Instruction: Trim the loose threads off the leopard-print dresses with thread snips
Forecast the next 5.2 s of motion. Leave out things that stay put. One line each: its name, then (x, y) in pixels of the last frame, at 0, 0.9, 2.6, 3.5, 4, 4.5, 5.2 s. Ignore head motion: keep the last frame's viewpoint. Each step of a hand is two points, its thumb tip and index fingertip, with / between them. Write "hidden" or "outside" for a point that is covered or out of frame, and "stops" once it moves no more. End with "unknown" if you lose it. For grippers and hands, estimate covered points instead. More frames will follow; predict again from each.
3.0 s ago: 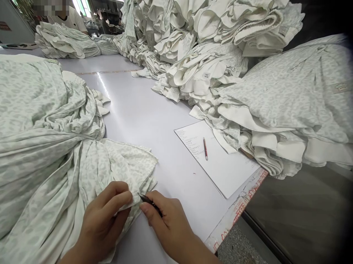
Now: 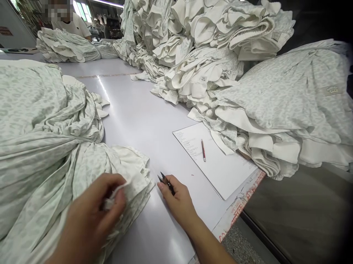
black thread snips: (167, 183) (142, 197) (122, 198) (170, 177) (171, 181) (167, 182) (127, 207)
bundle of leopard-print dresses: (63, 157) (59, 157) (47, 160) (63, 156) (74, 154) (69, 154) (57, 157)
left hand: (124, 192)/(123, 188) (113, 203)/(117, 201) (108, 185)/(107, 190) (141, 185)/(140, 184) (140, 168)/(134, 165) (115, 201)/(110, 201) (107, 199)/(112, 187)
right hand: (159, 182)/(165, 191) (135, 197)/(143, 211) (114, 203)/(124, 211) (164, 176)/(166, 185) (164, 179)/(167, 188) (160, 182)/(165, 191) (116, 213)/(122, 217)

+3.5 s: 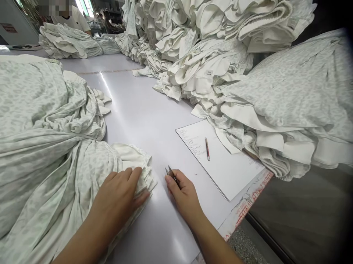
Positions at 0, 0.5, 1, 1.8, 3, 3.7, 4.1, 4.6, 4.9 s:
black thread snips: (173, 176) (174, 180) (170, 182) (129, 206) (128, 194) (160, 164) (161, 165) (159, 173) (151, 180)
bundle of leopard-print dresses: (65, 154) (75, 152) (70, 152) (58, 155) (53, 155) (55, 154) (60, 153) (64, 157) (57, 161)
left hand: (143, 184)/(142, 183) (142, 167)/(137, 164) (116, 200)/(111, 199) (109, 197)/(114, 186) (115, 190)/(117, 185) (121, 184)/(124, 185) (140, 174)/(139, 179) (114, 201)/(109, 207) (121, 197)/(122, 195)
right hand: (167, 175)/(169, 185) (167, 178)/(170, 187) (162, 182)/(168, 190) (117, 213)/(124, 216) (116, 199)/(124, 203) (154, 166)/(157, 178) (155, 166)/(157, 178) (152, 171)/(156, 181) (142, 181)/(149, 190)

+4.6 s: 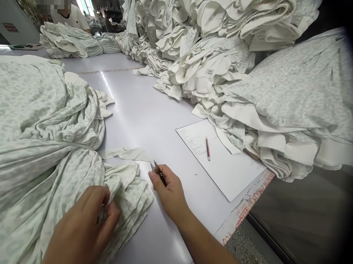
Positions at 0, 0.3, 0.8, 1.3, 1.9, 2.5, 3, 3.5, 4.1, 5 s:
black thread snips: (158, 173) (150, 181) (133, 210) (126, 212) (125, 213) (128, 205) (118, 198) (132, 192) (162, 185) (161, 191)
bundle of leopard-print dresses: (62, 157) (55, 161) (50, 163) (48, 163) (47, 163) (50, 163) (47, 164) (48, 163) (56, 161) (56, 163)
left hand: (112, 201)/(108, 207) (120, 197)/(120, 195) (104, 206)/(109, 206) (101, 206)/(103, 211) (101, 206)/(105, 213) (103, 205)/(102, 198) (101, 200)/(108, 191) (103, 196)/(103, 192) (133, 200)/(131, 209) unknown
right hand: (151, 172)/(155, 181) (141, 181)/(148, 191) (120, 217)/(134, 223) (114, 215)/(129, 226) (113, 218)/(129, 227) (119, 208)/(128, 223) (108, 203)/(118, 209) (122, 197)/(131, 202) (154, 184)/(160, 195) (152, 191)/(157, 199)

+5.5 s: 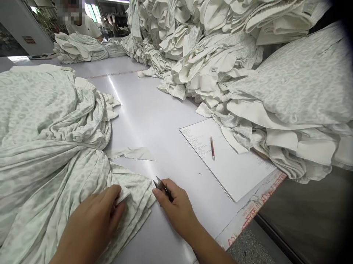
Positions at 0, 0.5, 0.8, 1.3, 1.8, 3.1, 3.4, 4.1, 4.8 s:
black thread snips: (163, 188) (123, 197) (122, 200) (122, 197) (157, 172) (162, 181) (160, 181) (134, 207) (136, 197)
bundle of leopard-print dresses: (68, 161) (63, 160) (63, 160) (61, 160) (66, 158) (75, 156) (73, 157) (68, 158) (66, 158)
left hand: (120, 199)/(117, 203) (106, 202)/(108, 193) (109, 203)/(109, 195) (106, 193)/(108, 206) (113, 202)/(117, 201) (126, 204)/(129, 199) unknown
right hand: (154, 189)/(160, 199) (118, 202)/(126, 220) (119, 199)/(123, 216) (110, 202)/(116, 205) (150, 174)/(154, 186) (154, 179)/(160, 190) (153, 182)/(159, 192) (122, 213)/(135, 221) (126, 200)/(136, 207)

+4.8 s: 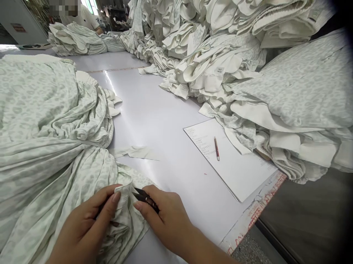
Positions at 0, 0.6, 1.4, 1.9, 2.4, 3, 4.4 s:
black thread snips: (146, 199) (145, 191) (175, 183) (175, 184) (175, 184) (162, 212) (165, 205)
bundle of leopard-print dresses: (71, 158) (68, 159) (82, 155) (79, 156) (78, 158) (77, 156) (73, 159)
left hand: (119, 194)/(123, 188) (120, 197)/(123, 196) (127, 199)/(109, 219) (147, 195)/(151, 200) (136, 198)/(135, 194) (133, 207)/(139, 205) (140, 208)/(144, 203)
right hand: (136, 202)/(146, 210) (136, 194)/(144, 200) (168, 182)/(172, 192) (167, 184)/(171, 193) (168, 184)/(172, 194) (154, 216)/(165, 226) (156, 208)/(161, 217)

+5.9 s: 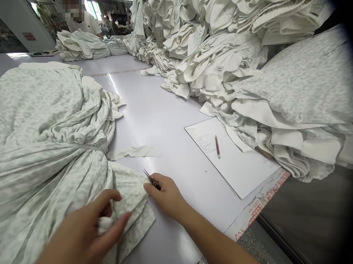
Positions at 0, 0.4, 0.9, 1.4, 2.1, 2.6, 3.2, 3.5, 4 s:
black thread snips: (153, 181) (142, 195) (139, 196) (144, 205) (141, 196) (128, 198) (130, 199) (135, 195) (168, 183)
left hand: (126, 207)/(120, 196) (116, 207)/(120, 197) (115, 211)/(119, 200) (113, 213)/(121, 209) (118, 195)/(116, 193) (114, 198)/(113, 194) (113, 191)/(114, 199) (115, 192)/(115, 195) (139, 200)/(139, 207)
right hand: (146, 186)/(150, 192) (133, 200)/(139, 205) (131, 200)/(136, 206) (135, 208)/(150, 217) (131, 201)/(140, 208) (120, 203)/(130, 205) (121, 204)/(130, 207) (126, 199)/(133, 203) (162, 183)/(166, 193)

